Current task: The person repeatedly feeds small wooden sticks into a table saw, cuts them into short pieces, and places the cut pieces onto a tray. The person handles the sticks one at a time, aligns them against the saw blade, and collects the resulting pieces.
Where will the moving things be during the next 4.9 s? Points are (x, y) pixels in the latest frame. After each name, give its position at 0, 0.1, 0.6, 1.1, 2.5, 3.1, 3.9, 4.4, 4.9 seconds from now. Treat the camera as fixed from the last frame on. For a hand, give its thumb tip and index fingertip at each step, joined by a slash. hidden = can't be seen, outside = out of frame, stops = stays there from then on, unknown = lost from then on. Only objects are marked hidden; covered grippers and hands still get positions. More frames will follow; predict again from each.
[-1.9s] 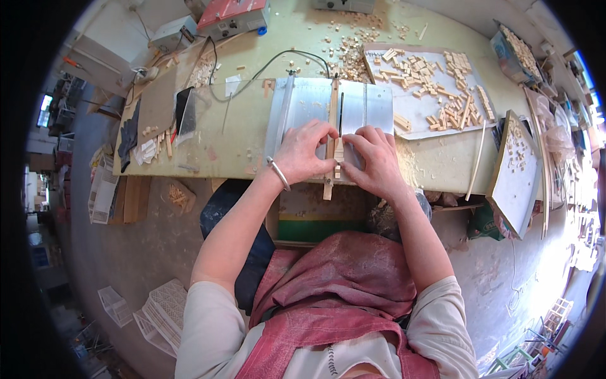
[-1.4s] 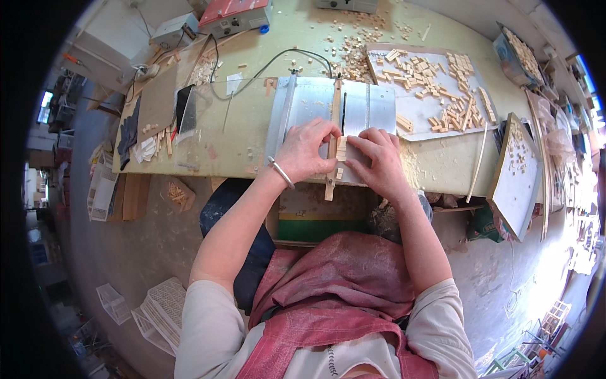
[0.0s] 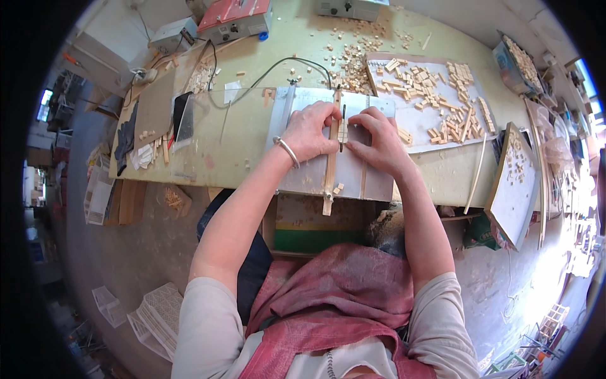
first bunch of short wooden sticks: (343, 132) (343, 132) (340, 154) (341, 167) hidden hidden hidden hidden hidden
long thin wooden stick: (476, 172) (476, 172) (476, 172) (476, 172) (480, 172) (380, 179) (392, 145) (470, 171) (482, 144)
left hand: (336, 144)/(335, 121) (336, 146)/(335, 123) (330, 167)/(330, 145) (332, 179)/(333, 154) (328, 223)/(338, 207) (220, 216)/(216, 203) stops
right hand: (351, 143)/(352, 123) (352, 146)/(353, 126) (356, 141)/(354, 133) (355, 146)/(353, 140) (468, 200)/(472, 198) (435, 204)/(432, 201) (442, 173)/(440, 169) (464, 195)/(465, 192) (448, 151)/(451, 145)

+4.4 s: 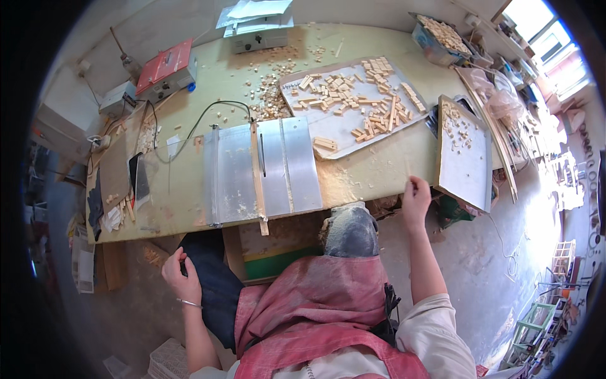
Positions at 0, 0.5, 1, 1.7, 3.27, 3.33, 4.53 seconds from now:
second bunch of short wooden sticks: hidden (361, 136) (361, 136) (357, 135) (350, 133) (350, 134) (279, 197)
long thin wooden stick: (407, 156) (412, 126) stops
left hand: (186, 259)/(181, 248) (186, 262)/(181, 250) (187, 262)/(181, 251) (187, 262)/(182, 250) (190, 262)/(184, 251) (190, 262)/(184, 251) (266, 223)/(255, 200)
right hand: (408, 181)/(409, 177) (379, 145)/(381, 138) (369, 141)/(370, 139) (357, 137)/(363, 132) (353, 142)/(357, 137) (353, 141)/(356, 133) (298, 208)/(294, 176)

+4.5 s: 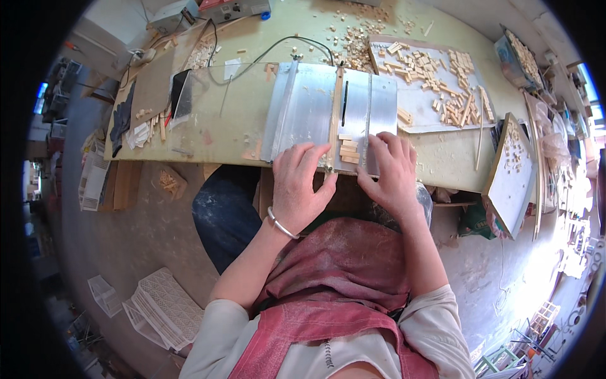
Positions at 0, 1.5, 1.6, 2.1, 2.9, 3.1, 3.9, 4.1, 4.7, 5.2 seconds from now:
second bunch of short wooden sticks: (349, 152) (343, 151) (343, 151) (341, 150) (342, 140) (343, 135) (344, 117) (345, 111) (345, 128) (340, 141)
left hand: (329, 175)/(327, 148) (333, 164)/(338, 137) (333, 164)/(338, 137) (333, 164)/(337, 137) (330, 153)/(334, 129) (332, 146)/(334, 122) (335, 128)/(335, 107) (338, 123)/(336, 104) (330, 151)/(331, 130) (334, 152)/(333, 130)
right hand: (364, 170)/(372, 135) (357, 165)/(360, 140) (355, 165)/(355, 145) (352, 164)/(350, 147) (351, 154)/(349, 140) (351, 147)/(350, 135) (353, 130)/(352, 119) (354, 124)/(353, 114) (353, 139)/(353, 128) (346, 155)/(345, 142)

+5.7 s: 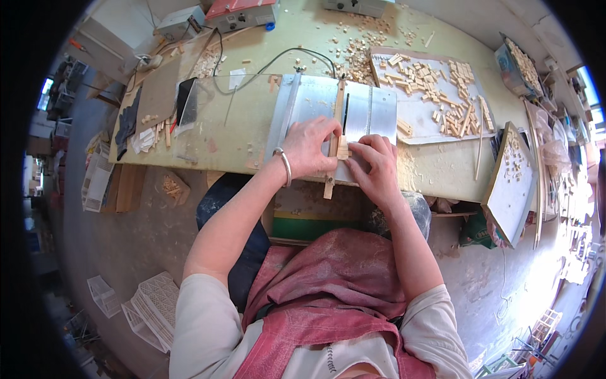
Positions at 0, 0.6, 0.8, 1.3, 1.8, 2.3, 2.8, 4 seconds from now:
second bunch of short wooden sticks: (343, 148) (345, 133) (345, 125) (346, 120) (351, 132) (348, 134) (348, 133) (342, 143)
left hand: (334, 159)/(334, 137) (337, 145)/(336, 123) (338, 136)/(336, 114) (338, 134)/(337, 112) (329, 166)/(330, 151) (331, 147)/(330, 134) (332, 148)/(329, 134) (333, 150)/(335, 134)
right hand: (350, 162)/(352, 145) (350, 146)/(351, 134) (352, 137)/(352, 126) (352, 129)/(353, 117) (351, 144)/(355, 129) (350, 144)/(355, 126) (349, 145)/(355, 130) (346, 155)/(350, 142)

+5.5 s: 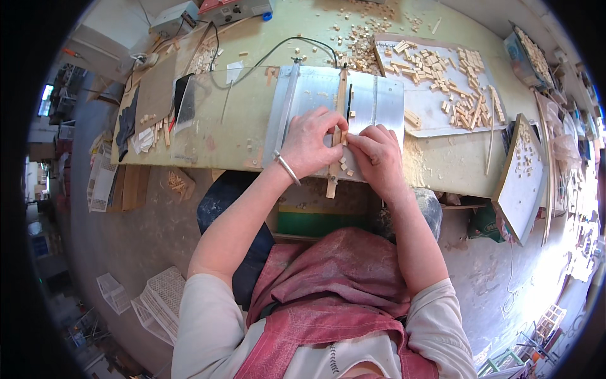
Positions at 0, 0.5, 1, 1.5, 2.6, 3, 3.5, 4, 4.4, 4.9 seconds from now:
second bunch of short wooden sticks: (344, 138) (342, 138) (344, 137) (345, 124) (339, 162) hidden hidden hidden hidden hidden
long thin wooden stick: (492, 132) (492, 132) (492, 132) (492, 132) (492, 132) (492, 132) (488, 131) (490, 131) (488, 127) (402, 136)
left hand: (339, 144)/(339, 129) (339, 146)/(337, 133) (338, 144)/(337, 130) (337, 131)/(337, 116) (341, 172)/(343, 160) (333, 212)/(342, 203) (342, 271)/(343, 266) (329, 267)/(335, 263) (332, 270)/(332, 269) (337, 268)/(338, 264)
right hand: (353, 146)/(348, 141) (351, 146)/(347, 141) (352, 141)/(354, 140) (355, 129)/(355, 129) (395, 109)/(393, 107) (465, 155)/(465, 150) (482, 176)/(497, 171) (484, 176)/(491, 167) (473, 163)/(479, 156) (458, 162)/(453, 157)

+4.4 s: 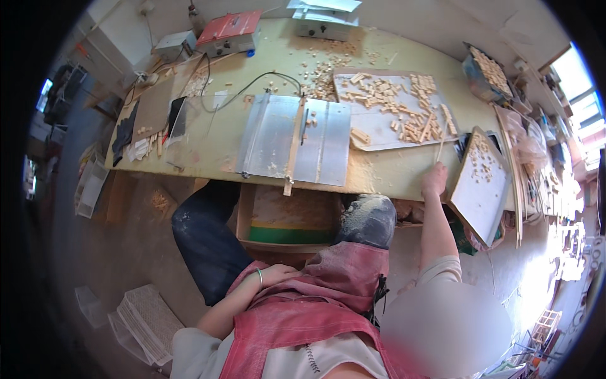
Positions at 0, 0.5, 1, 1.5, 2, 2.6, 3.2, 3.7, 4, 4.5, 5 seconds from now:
long thin wooden stick: (442, 139) (353, 149) (397, 103) (469, 169) (471, 160) stops
large white tray of wooden pieces: (394, 108) (394, 108) (394, 108) (394, 108) (394, 108) (393, 110) (398, 129) (401, 145) (399, 149) stops
left hand: (300, 274)/(301, 276) (304, 272)/(306, 271) (301, 272)/(302, 271) (297, 268)/(299, 266) (293, 268)/(295, 266) (294, 269)/(296, 266) (295, 265)/(297, 262) stops
right hand: (430, 174)/(435, 167) (405, 168)/(400, 164) (404, 149)/(405, 140) (459, 193)/(464, 192) (415, 151)/(413, 140) (419, 148)/(419, 144) (421, 170)/(420, 165) (423, 191)/(422, 187) (419, 187)/(418, 183) (381, 141)/(380, 137) (377, 138)/(378, 136)

